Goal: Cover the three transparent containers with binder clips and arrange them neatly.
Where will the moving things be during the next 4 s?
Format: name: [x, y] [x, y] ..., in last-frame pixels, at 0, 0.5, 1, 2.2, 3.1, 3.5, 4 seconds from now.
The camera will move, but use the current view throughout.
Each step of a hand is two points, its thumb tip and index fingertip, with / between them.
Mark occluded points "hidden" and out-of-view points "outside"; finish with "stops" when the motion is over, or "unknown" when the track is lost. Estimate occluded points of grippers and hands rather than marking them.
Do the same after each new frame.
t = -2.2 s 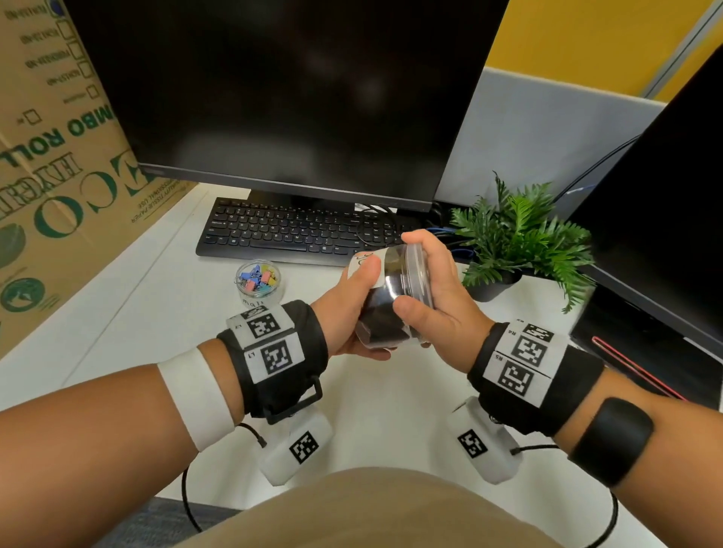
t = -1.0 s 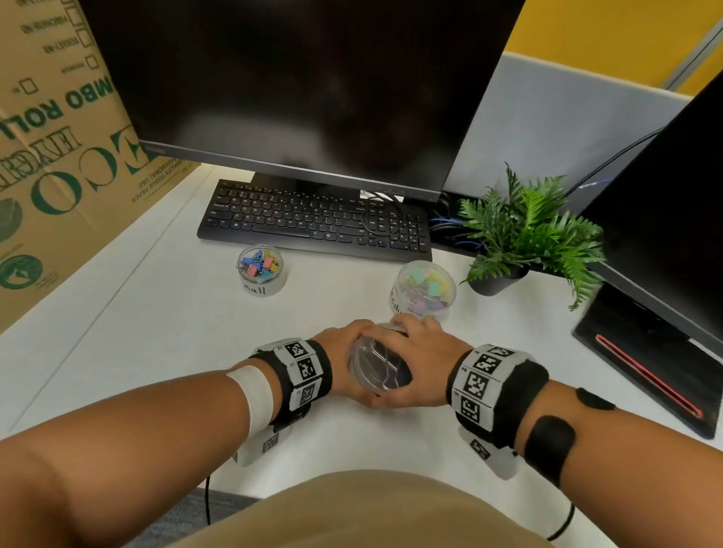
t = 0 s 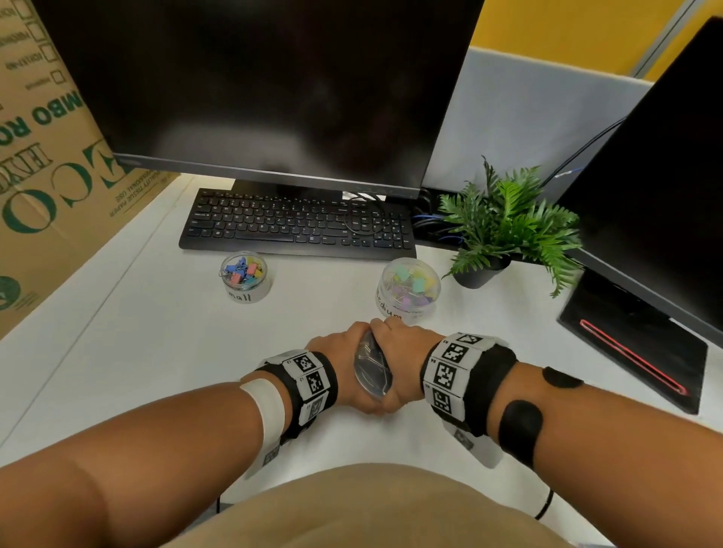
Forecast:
clear container labeled Large with black binder clips: [372, 364] [384, 314] [378, 324] [351, 265] [351, 252] [357, 255] [352, 248]
large clear round lid: [374, 362] [399, 300] [399, 319] [385, 256] [382, 238] [390, 256] [380, 244]
left hand: [395, 404]/[375, 334] [393, 369]/[389, 285] [366, 372]/[397, 291] [329, 280]/[364, 261] [352, 281]/[368, 235] [349, 293]/[354, 226] [349, 264]/[371, 237]
right hand: [376, 406]/[369, 333] [373, 341]/[395, 283] [392, 388]/[365, 260] [365, 329]/[352, 213] [361, 280]/[364, 187] [366, 243]/[361, 210] [374, 301]/[368, 190]

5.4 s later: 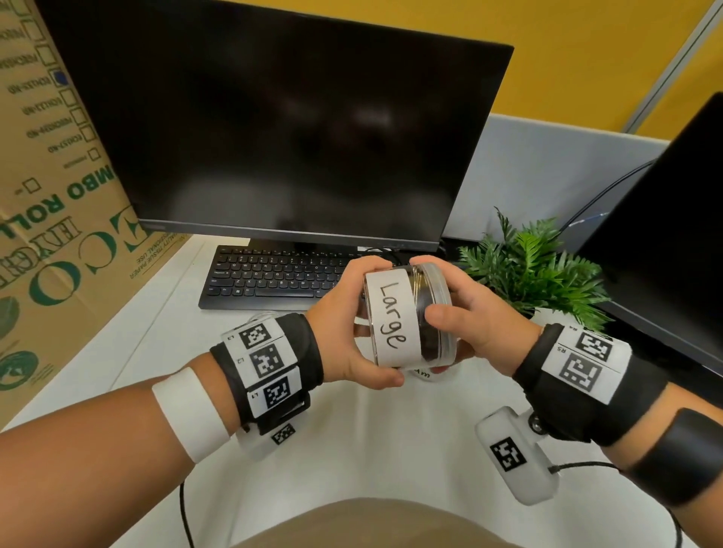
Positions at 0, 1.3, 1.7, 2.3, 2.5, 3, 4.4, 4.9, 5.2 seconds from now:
clear container labeled Large with black binder clips: [403, 316] [387, 349] [382, 381] [379, 343] [378, 327] stops
large clear round lid: [438, 314] [422, 349] [383, 366] [379, 331] [379, 316] stops
clear container labeled Small with colorful binder clips: [269, 326] [269, 326] [269, 326] [269, 326] [269, 326] [283, 332] [561, 468] [563, 460] [556, 456]
small clear round lid: hidden hidden hidden hidden hidden hidden [539, 450] [534, 404] [512, 403]
left hand: [406, 373]/[398, 264] [401, 368]/[393, 307] [389, 380]/[382, 347] [381, 357]/[394, 349] [377, 339]/[388, 335] [294, 360]/[268, 297] [461, 446]/[476, 414] [483, 451]/[479, 393] [489, 457]/[480, 395]
right hand: [415, 322]/[404, 263] [405, 407]/[399, 295] [378, 407]/[389, 362] [440, 363]/[429, 334] [442, 365]/[430, 336] [446, 373]/[431, 336] [531, 472]/[534, 443] [535, 414]/[509, 369] [505, 410]/[487, 374]

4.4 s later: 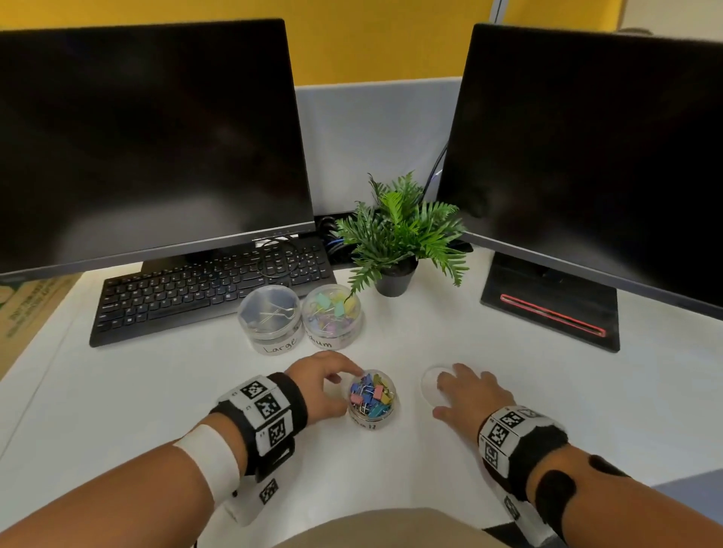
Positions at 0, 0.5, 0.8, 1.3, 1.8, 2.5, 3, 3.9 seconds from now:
clear container labeled Small with colorful binder clips: [372, 399] [375, 391] [374, 390] [372, 384] [363, 388] [322, 393] [297, 396] [264, 406]
small clear round lid: [439, 385] [404, 347] [383, 353] [380, 380] [372, 385] [354, 380] [342, 369] [295, 384]
left hand: [350, 403]/[364, 371] [372, 402]/[367, 351] [378, 405]/[370, 353] [377, 403]/[371, 352] [369, 406]/[363, 358] [343, 434]/[339, 391] [338, 428]/[330, 388] [322, 430]/[302, 389]
right hand: [433, 406]/[437, 381] [400, 356]/[384, 322] [374, 360]/[361, 333] [364, 410]/[390, 365] [369, 411]/[361, 376] [361, 425]/[321, 347] [322, 392]/[316, 321] [269, 399]/[285, 371]

